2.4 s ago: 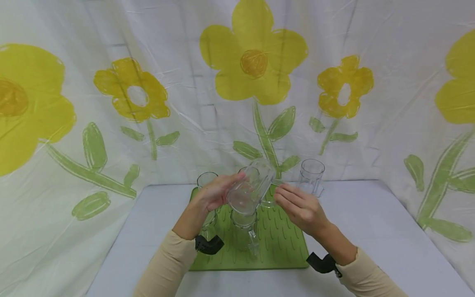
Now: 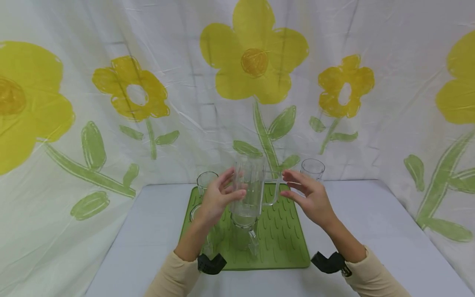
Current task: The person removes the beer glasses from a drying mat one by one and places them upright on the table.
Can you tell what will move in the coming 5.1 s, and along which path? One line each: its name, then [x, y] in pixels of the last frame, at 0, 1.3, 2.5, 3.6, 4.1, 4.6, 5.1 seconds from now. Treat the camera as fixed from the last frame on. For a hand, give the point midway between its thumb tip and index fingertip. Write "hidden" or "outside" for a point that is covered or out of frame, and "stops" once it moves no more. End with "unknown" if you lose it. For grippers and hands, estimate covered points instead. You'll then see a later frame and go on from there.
clear glass beer mug: [249, 186] [254, 192] [256, 194] [261, 189] [268, 181] [276, 173] [281, 166]
left hand: [237, 179] [243, 186] [245, 188] [247, 189] [238, 194] [223, 197] [211, 200]
right hand: [281, 184] [278, 188] [279, 190] [284, 186] [292, 180] [299, 174] [304, 170]

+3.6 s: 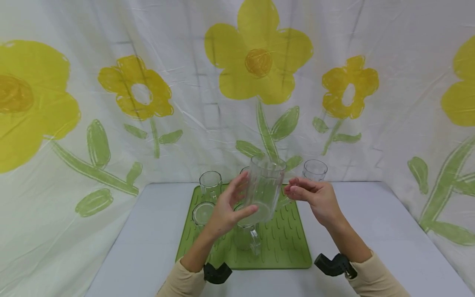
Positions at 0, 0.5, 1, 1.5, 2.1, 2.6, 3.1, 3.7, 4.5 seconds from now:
clear glass beer mug: [263, 189] [271, 182] [279, 173] [284, 167] [291, 162] [299, 157] [309, 153] [319, 151] [335, 149]
left hand: [249, 188] [240, 194] [226, 197] [214, 199] [199, 204] [187, 214] [186, 224] [186, 237] [186, 248]
right hand: [287, 187] [295, 181] [301, 175] [307, 171] [313, 166] [322, 162] [330, 160] [338, 159] [352, 159]

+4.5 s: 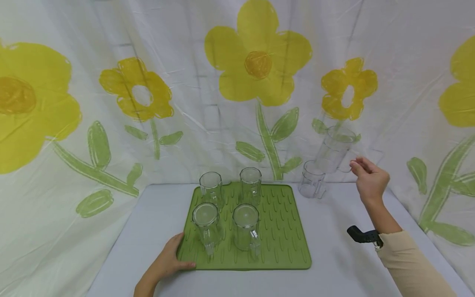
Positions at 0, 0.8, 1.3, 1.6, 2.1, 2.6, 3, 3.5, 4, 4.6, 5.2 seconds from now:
clear glass beer mug: [334, 150] [347, 153] [347, 163] [341, 169] [336, 176] stops
right hand: [351, 160] [362, 164] [360, 173] [354, 179] [348, 186] [346, 190] [349, 193] [333, 202] [304, 216] [263, 243] [252, 251]

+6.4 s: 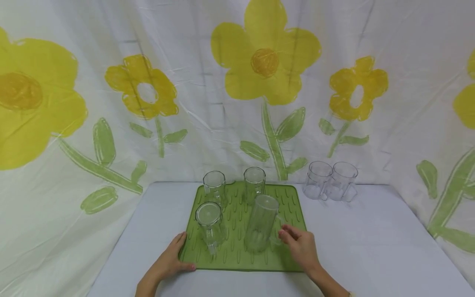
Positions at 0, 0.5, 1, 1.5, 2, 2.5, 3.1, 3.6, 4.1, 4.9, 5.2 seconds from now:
clear glass beer mug: [261, 224] [266, 214] [269, 203] [268, 196] [268, 192] [266, 188] [261, 183] [254, 182] [250, 191] [246, 194] [245, 197]
left hand: [187, 250] [187, 250] [187, 250] [187, 250] [185, 247] [179, 223] [181, 195] [201, 181] [218, 183] [233, 186] [234, 185]
right hand: [278, 230] [281, 221] [285, 210] [285, 205] [285, 201] [286, 197] [284, 190] [280, 191] [277, 195] [269, 205] [268, 207]

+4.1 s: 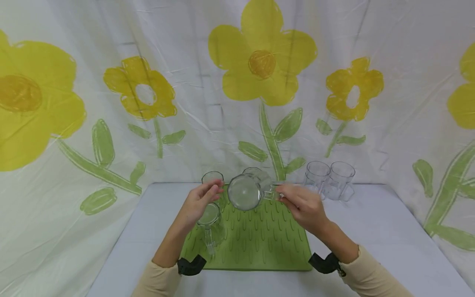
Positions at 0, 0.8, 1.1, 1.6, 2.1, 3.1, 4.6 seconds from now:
clear glass beer mug: [248, 191] [244, 194] [243, 197] [241, 198] [239, 197] [240, 192] [249, 201]
left hand: [217, 183] [231, 186] [232, 185] [236, 190] [234, 188] [232, 188] [240, 200]
right hand: [274, 194] [267, 204] [265, 206] [264, 206] [261, 204] [265, 193] [270, 194]

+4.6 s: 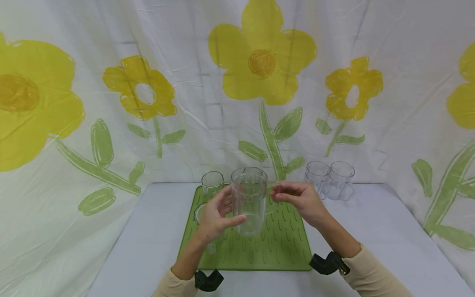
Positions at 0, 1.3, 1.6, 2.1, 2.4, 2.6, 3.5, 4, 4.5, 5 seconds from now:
clear glass beer mug: [249, 200] [256, 201] [263, 195] [273, 183] [281, 177] [285, 173] [304, 157] [317, 151] [332, 148] [346, 146]
left hand: [240, 199] [238, 208] [232, 210] [219, 205] [213, 205] [207, 205] [195, 214] [192, 220] [189, 227] [189, 234]
right hand: [270, 193] [277, 196] [284, 191] [296, 183] [302, 180] [307, 177] [325, 165] [338, 159] [351, 156] [364, 156]

